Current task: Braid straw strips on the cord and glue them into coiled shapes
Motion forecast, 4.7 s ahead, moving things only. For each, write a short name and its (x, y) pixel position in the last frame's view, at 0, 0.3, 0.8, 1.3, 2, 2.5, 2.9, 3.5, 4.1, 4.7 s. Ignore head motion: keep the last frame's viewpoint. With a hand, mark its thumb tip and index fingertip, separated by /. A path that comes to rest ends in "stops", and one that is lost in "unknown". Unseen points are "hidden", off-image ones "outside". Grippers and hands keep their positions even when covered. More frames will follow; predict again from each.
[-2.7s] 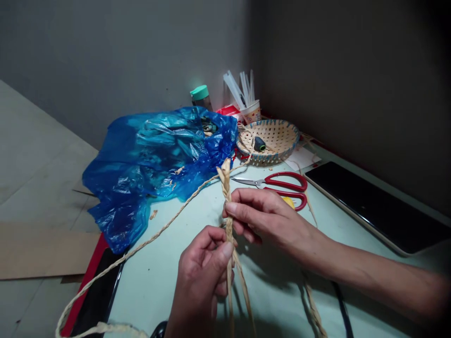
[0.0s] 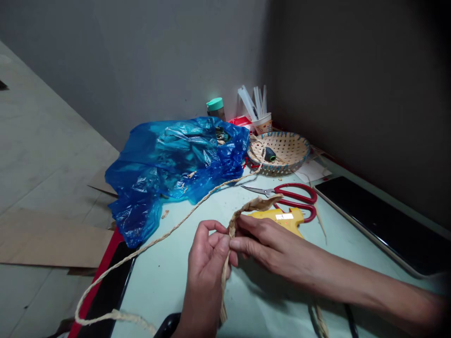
short braided straw piece: (235, 220) (244, 213) (249, 209) (233, 212) (240, 241) (220, 229) (246, 219) (249, 217) (252, 211) (220, 204)
left hand: (232, 231)/(226, 234) (229, 233)/(232, 239) (244, 253)/(257, 239) (243, 229)/(243, 221) (228, 230)/(231, 228) (228, 224)/(229, 237) (247, 240)/(253, 249) (246, 237)/(248, 255) (245, 235)/(238, 262) (216, 218)/(211, 240)
right hand: (229, 239)/(237, 251) (237, 225)/(249, 243) (236, 220)/(249, 237) (239, 228)/(237, 233) (252, 248)/(248, 254) (226, 250)/(235, 263) (236, 212)/(246, 234) (242, 200)/(252, 231) (248, 191)/(249, 218) (289, 189)/(288, 193)

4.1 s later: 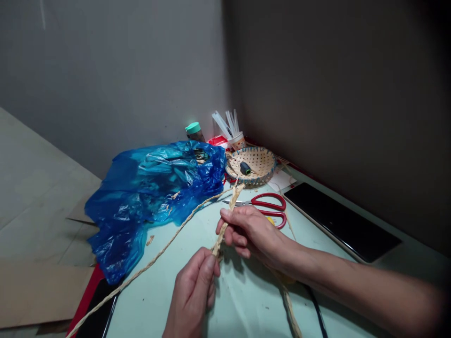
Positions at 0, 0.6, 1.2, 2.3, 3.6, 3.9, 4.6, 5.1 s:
short braided straw piece: (225, 226) (197, 223) (197, 218) (207, 214) (223, 228) (229, 244) (247, 259) (278, 283)
red-handled scissors: (259, 205) (259, 205) (253, 204) (248, 257) (265, 266) (262, 264) (251, 202) (252, 202)
left hand: (218, 251)/(217, 278) (192, 238)/(190, 261) (192, 238)/(200, 251) (196, 242)/(196, 245) (201, 260)/(210, 249) (204, 250)/(209, 257) (206, 280)/(210, 292) (208, 268)/(215, 263)
right hand: (219, 208)/(223, 233) (258, 200)/(258, 204) (256, 208)/(259, 201) (238, 281)/(235, 259) (242, 282)/(242, 294) (236, 293)/(245, 294) (252, 204)/(246, 204) (220, 283)/(209, 286)

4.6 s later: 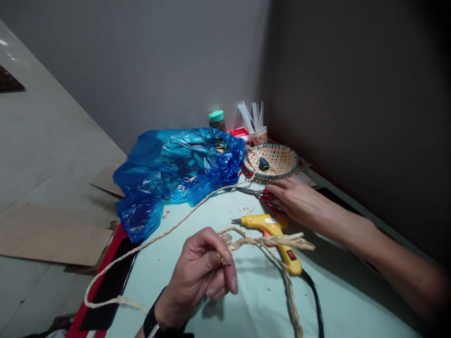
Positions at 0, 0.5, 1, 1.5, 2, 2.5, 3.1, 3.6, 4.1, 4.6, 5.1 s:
short braided straw piece: (265, 241) (291, 266) (310, 285) (303, 304) (273, 262) (265, 265) (275, 271) (278, 278) (279, 275) (279, 273) (271, 278)
left hand: (226, 251)/(228, 261) (226, 243)/(233, 240) unknown
right hand: (268, 198)/(261, 198) (238, 255)/(226, 257) (237, 244)/(229, 240) (236, 250)/(243, 234) (239, 230)/(243, 227) (232, 235)/(238, 230) (234, 238)/(237, 235) (238, 239)/(240, 244) (237, 238)/(242, 248) (235, 234)/(233, 242) (236, 237)/(238, 244)

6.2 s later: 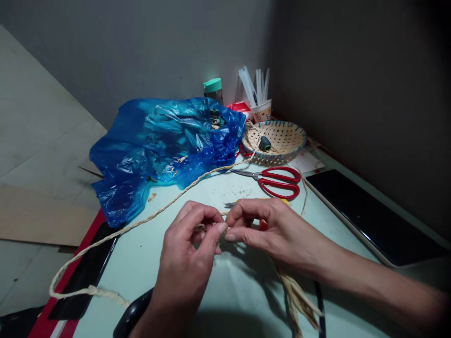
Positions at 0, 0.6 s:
short braided straw piece: (280, 272) (256, 260)
left hand: (227, 219)/(226, 229) (238, 216)/(231, 212)
right hand: (225, 233)/(229, 237) (233, 213)/(237, 214)

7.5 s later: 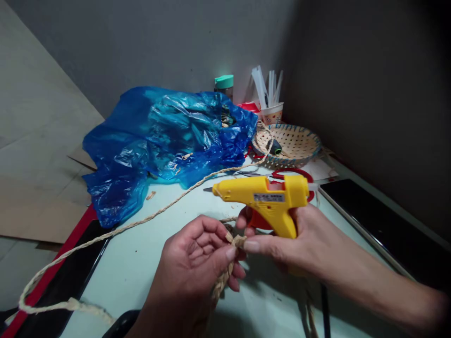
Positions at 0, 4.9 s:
short braided straw piece: (224, 274) (174, 280)
left hand: (242, 242)/(228, 241) (199, 215)/(194, 223)

